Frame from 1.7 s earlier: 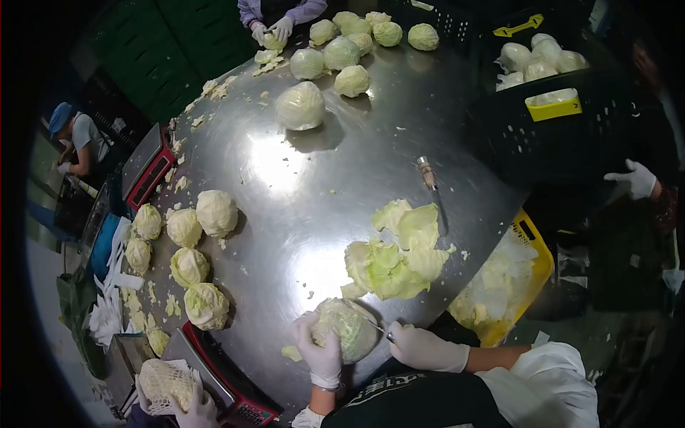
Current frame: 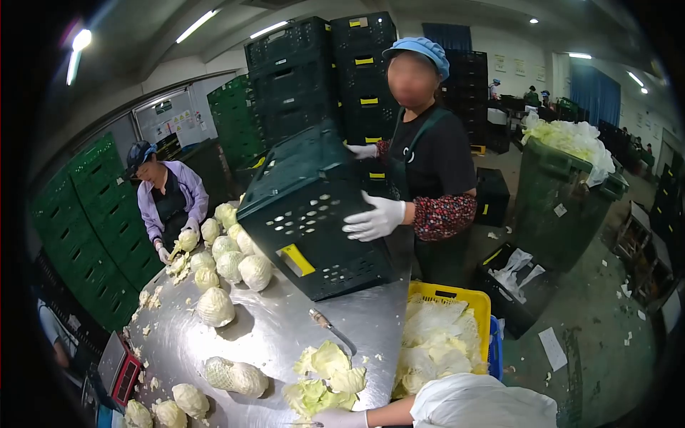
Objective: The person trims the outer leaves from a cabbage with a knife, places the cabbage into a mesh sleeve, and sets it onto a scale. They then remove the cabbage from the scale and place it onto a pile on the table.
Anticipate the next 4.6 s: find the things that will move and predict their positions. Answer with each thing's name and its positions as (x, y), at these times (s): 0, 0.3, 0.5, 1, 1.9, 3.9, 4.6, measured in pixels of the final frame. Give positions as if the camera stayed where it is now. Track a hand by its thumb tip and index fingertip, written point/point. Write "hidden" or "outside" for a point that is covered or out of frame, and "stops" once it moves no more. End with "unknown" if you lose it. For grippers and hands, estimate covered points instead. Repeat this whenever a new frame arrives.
curved knife with wooden handle: hidden hidden outside (382, 379) (334, 414) hidden (338, 412)
large pale green cabbage: hidden hidden outside outside outside hidden (327, 426)
white foam mesh sleeve: hidden hidden outside (369, 427) outside stops

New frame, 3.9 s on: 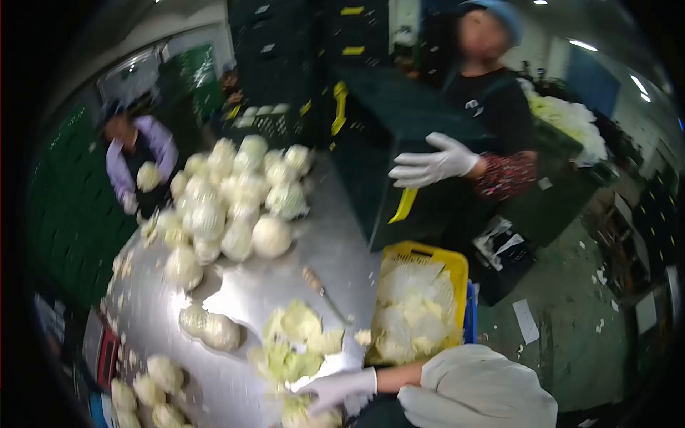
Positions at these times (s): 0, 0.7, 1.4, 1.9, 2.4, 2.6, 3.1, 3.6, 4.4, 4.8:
curved knife with wooden handle: hidden (311, 387) (311, 389) (308, 395) (305, 402) (322, 365) (297, 386) (309, 380) (293, 408) (271, 373)
large pale green cabbage: hidden (300, 402) (305, 399) (302, 421) (303, 423) (295, 422) (296, 422) (304, 419) (291, 417) (301, 417)
pile of loose green cabbage leaves: (294, 342) (294, 342) (294, 342) (294, 339) (296, 323) stops

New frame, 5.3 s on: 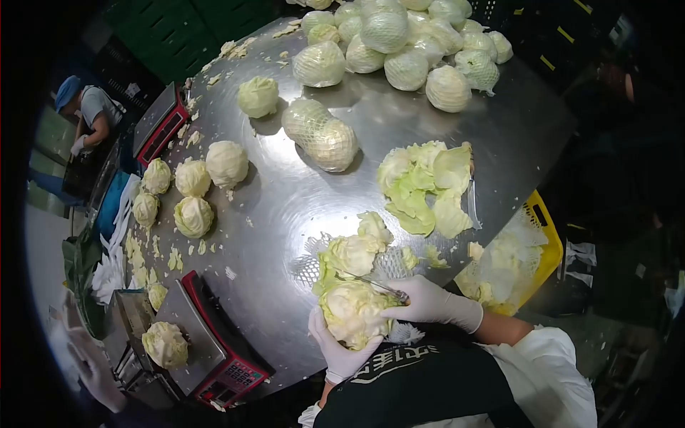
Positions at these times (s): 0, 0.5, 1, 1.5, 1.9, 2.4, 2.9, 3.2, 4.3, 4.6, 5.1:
curved knife with wooden handle: (379, 286) (404, 270) (408, 261) (398, 273) (368, 265) (391, 238) (316, 305) (325, 330) (367, 310) (406, 218) (404, 240)
large pale green cabbage: (356, 312) (351, 311) (360, 300) (353, 302) (364, 307) (310, 316) (305, 299) (276, 299) (174, 258) stops
white foam mesh sleeve: (308, 265) (308, 265) (308, 265) (308, 265) (308, 265) (308, 265) (308, 265) (308, 265) (308, 265) (308, 265) (416, 269)
pile of loose green cabbage leaves: (425, 187) (425, 187) (425, 187) (425, 187) (425, 187) (425, 187) (425, 187) (425, 187) (425, 187) (428, 182) (418, 270)
left hand: (374, 332)/(316, 309) (374, 335)/(315, 299) (393, 320)/(349, 283) (388, 317)/(348, 284) (394, 323)/(362, 290) (341, 350)/(294, 313) (362, 316)/(308, 292) (308, 305)/(281, 279) (283, 326)/(256, 285) (361, 336)/(339, 299) (420, 307)/(421, 270)
right hand: (383, 316)/(377, 287) (397, 286)/(395, 262) (397, 282)/(399, 274) (395, 283)/(393, 275) (379, 276)/(381, 264) (403, 263)/(408, 252) (341, 322)/(332, 300) (341, 344)/(327, 331) (382, 343)/(374, 333) (416, 233)/(411, 216) (419, 259)/(408, 238)

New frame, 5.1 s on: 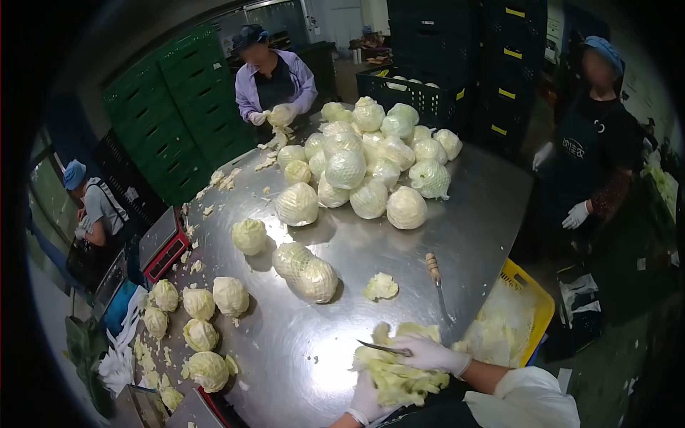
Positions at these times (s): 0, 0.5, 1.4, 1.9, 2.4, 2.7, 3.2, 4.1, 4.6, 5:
curved knife with wooden handle: (385, 349) (512, 319) (370, 361) (427, 370) (319, 324) (321, 285) (329, 285) (297, 356) (339, 380) (335, 396)
small yellowish cabbage: (316, 280) (316, 280) (350, 359) (345, 360) (344, 356) (342, 379) (365, 371) (311, 422) (301, 420) (319, 411)
small green cabbage: (292, 261) (292, 261) (368, 329) (358, 327) (350, 322) (341, 315) (345, 314) (346, 287) stops
white foam mesh sleeve: (385, 370) (457, 354) hidden hidden hidden hidden hidden hidden hidden hidden
long white foam mesh sleeve: (304, 271) (304, 271) (360, 343) (352, 343) (348, 341) (341, 347) (352, 339) (322, 371) (342, 317) (342, 317)
pile of loose green cabbage leaves: (405, 369) (489, 356) (480, 348) stops
left hand: (408, 397)/(403, 369) (336, 294)/(311, 282) (366, 375)/(329, 352) (352, 367)/(324, 350) (356, 361)/(323, 342) (356, 387)/(327, 368) (376, 374)/(361, 356) (323, 427)/(294, 407) (285, 427)/(288, 409) (332, 416)/(302, 403)
right hand: (401, 361)/(388, 347) (515, 338)/(512, 327) (393, 375)/(397, 373) (440, 387)/(445, 386) (343, 342)/(342, 324) (331, 306)/(342, 295) (336, 309)/(348, 293) (324, 369)/(310, 355) (331, 387)/(323, 376) (349, 410)/(356, 407)

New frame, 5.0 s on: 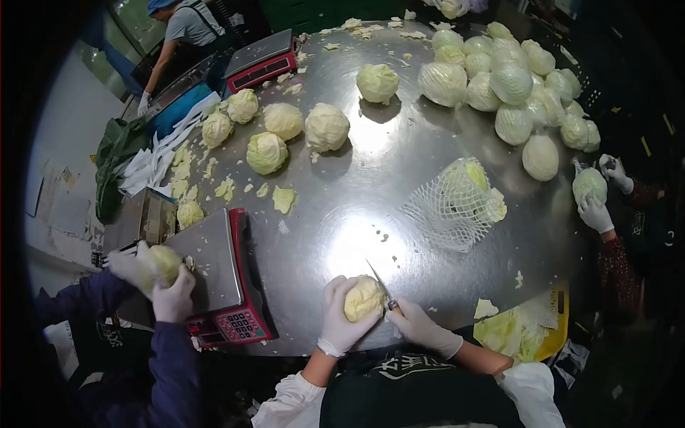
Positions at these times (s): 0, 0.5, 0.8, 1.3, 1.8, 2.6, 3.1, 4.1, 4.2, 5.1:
curved knife with wooden handle: (384, 290) (372, 288) (367, 283) (361, 286) (376, 289) (402, 235) (417, 268) (388, 285) (385, 284) (411, 268)
small yellowish cabbage: (362, 299) (348, 295) (335, 304) (334, 296) (348, 302) (351, 301) (346, 316) (368, 303) (373, 299) (369, 316)
pale cabbage stem slice: hidden hidden hidden hidden hidden (393, 254) (440, 249) stops
left hand: (374, 312)/(352, 280) (348, 291)/(332, 281) (322, 306)/(312, 291) (341, 314)/(310, 296) (364, 317)/(328, 289) (363, 317)/(331, 294) (355, 330)/(320, 300) (372, 321)/(352, 286) (383, 316)/(366, 284) (374, 340)/(353, 310)
right hand: (390, 313)/(396, 313) (382, 313)/(390, 310) (378, 308)/(384, 308) (368, 306)/(359, 293) (388, 310)/(379, 290) (411, 251)/(403, 246) (420, 295)/(427, 262) (397, 300)/(392, 270) (399, 300)/(392, 273) (415, 271)/(406, 264)

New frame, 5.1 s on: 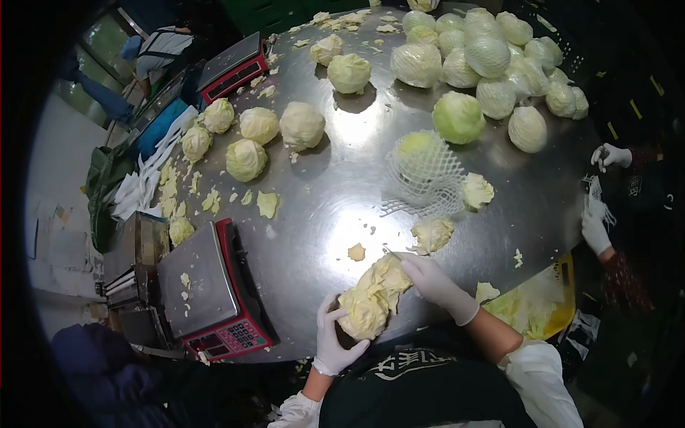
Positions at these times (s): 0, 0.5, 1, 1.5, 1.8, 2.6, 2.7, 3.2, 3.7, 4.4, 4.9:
curved knife with wooden handle: (400, 260) (449, 227) (443, 243) (371, 292) (371, 283) (387, 284) (382, 292) (387, 287) (391, 280) (421, 292) (513, 262)
small yellowish cabbage: (363, 314) (366, 322) (370, 315) (360, 308) (364, 313) (350, 309) (351, 312) (371, 303) (375, 303) (372, 298) (277, 209)
pale yellow cabbage leaf: (390, 276) (461, 187) (477, 181) stops
left hand: (372, 337)/(346, 309) (379, 339)/(349, 311) (379, 333)/(352, 301) (336, 302)/(367, 293) (342, 308)/(356, 292) (369, 327)/(334, 288) (369, 328)/(337, 291) (385, 313)/(360, 281) (391, 317)/(364, 284) (353, 293)/(367, 273) (247, 209)/(264, 201)
right hand: (405, 263)/(395, 257) (447, 259)/(468, 216) (441, 272)/(444, 260) (379, 326)/(377, 282) (380, 306)/(377, 286) (380, 322)/(378, 287) (377, 315)/(376, 290) (383, 301)/(384, 294) (391, 296)/(392, 292) (412, 302)/(410, 283) (502, 263)/(509, 244)

